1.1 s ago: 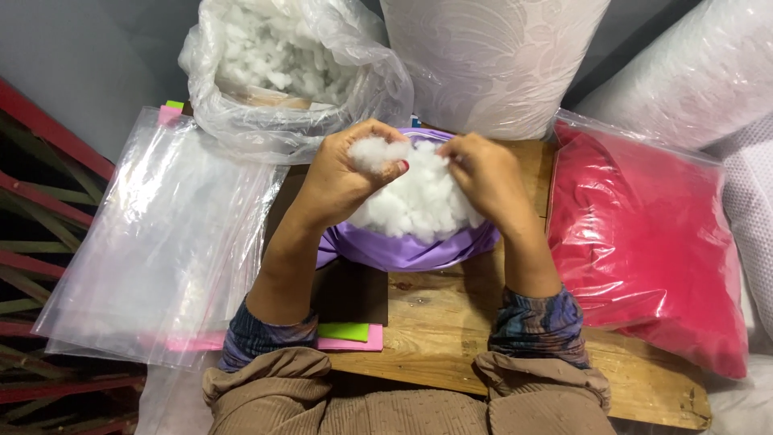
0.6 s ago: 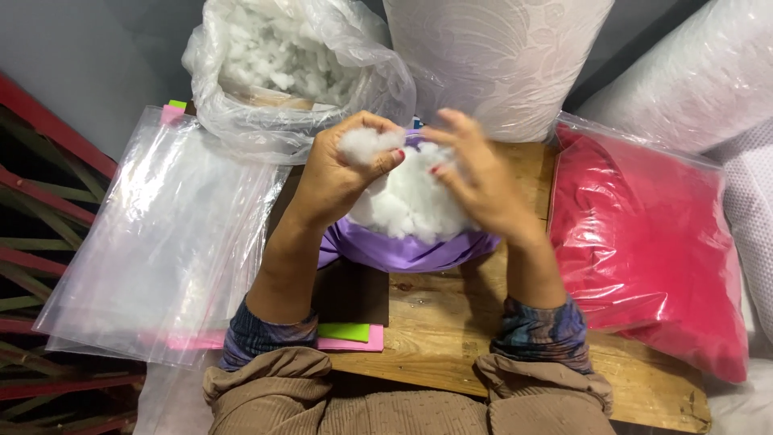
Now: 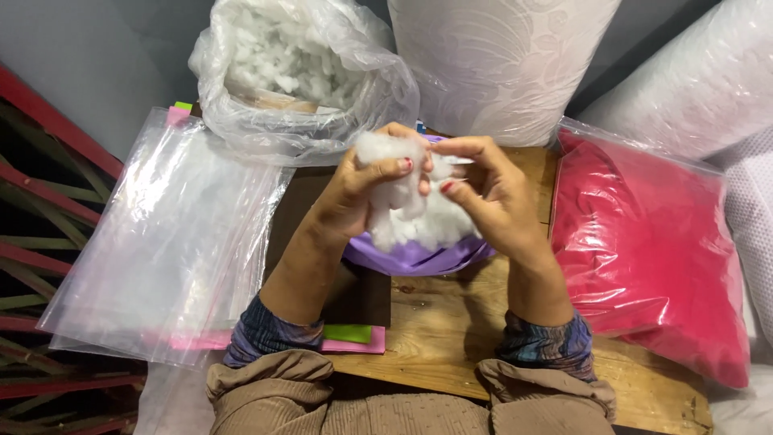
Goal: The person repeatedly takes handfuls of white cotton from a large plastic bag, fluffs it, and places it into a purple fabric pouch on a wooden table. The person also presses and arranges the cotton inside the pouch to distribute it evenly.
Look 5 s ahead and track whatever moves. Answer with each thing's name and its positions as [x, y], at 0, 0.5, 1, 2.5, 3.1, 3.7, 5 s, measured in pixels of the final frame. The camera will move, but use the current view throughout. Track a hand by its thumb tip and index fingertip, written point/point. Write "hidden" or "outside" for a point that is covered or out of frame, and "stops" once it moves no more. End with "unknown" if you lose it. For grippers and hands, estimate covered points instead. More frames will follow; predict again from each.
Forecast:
handful of white cotton: [389, 157] [387, 142] [401, 140] [448, 158] [457, 178] [483, 184] [397, 162]
left hand: [414, 164]/[422, 143] [405, 149]/[402, 129] [407, 139]/[398, 122] [421, 169]/[424, 141] [435, 194]/[438, 135] [417, 162]/[407, 120] [390, 165]/[389, 107]
right hand: [435, 186]/[436, 141] [522, 152]/[533, 143] [492, 154]/[499, 145] [491, 170]/[497, 156] [472, 187]/[476, 179] [506, 196]/[511, 137] [424, 206]/[434, 172]

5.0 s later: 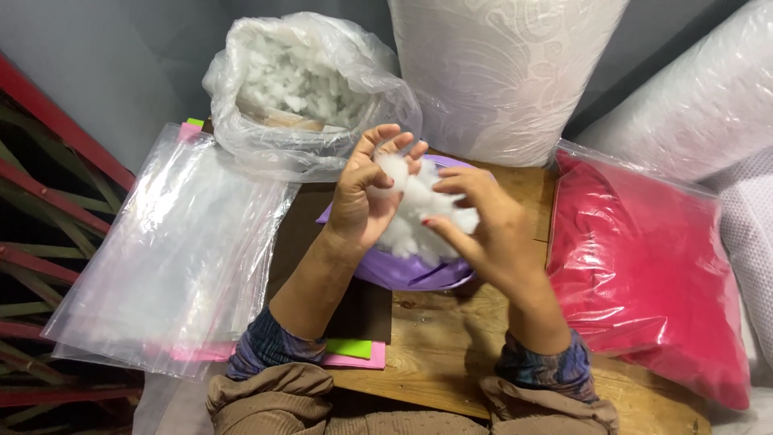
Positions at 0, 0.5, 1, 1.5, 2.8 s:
handful of white cotton: [401, 179] [436, 188] [455, 189] [518, 172] [425, 201]
left hand: [394, 182]/[394, 128] [415, 212]/[421, 124] [438, 198]/[436, 142] [415, 172]/[411, 159] [411, 210]/[412, 175]
right hand: [426, 221]/[436, 189] [473, 186]/[477, 162] [463, 195]/[462, 175] [501, 171]/[510, 152] [446, 205]/[456, 199]

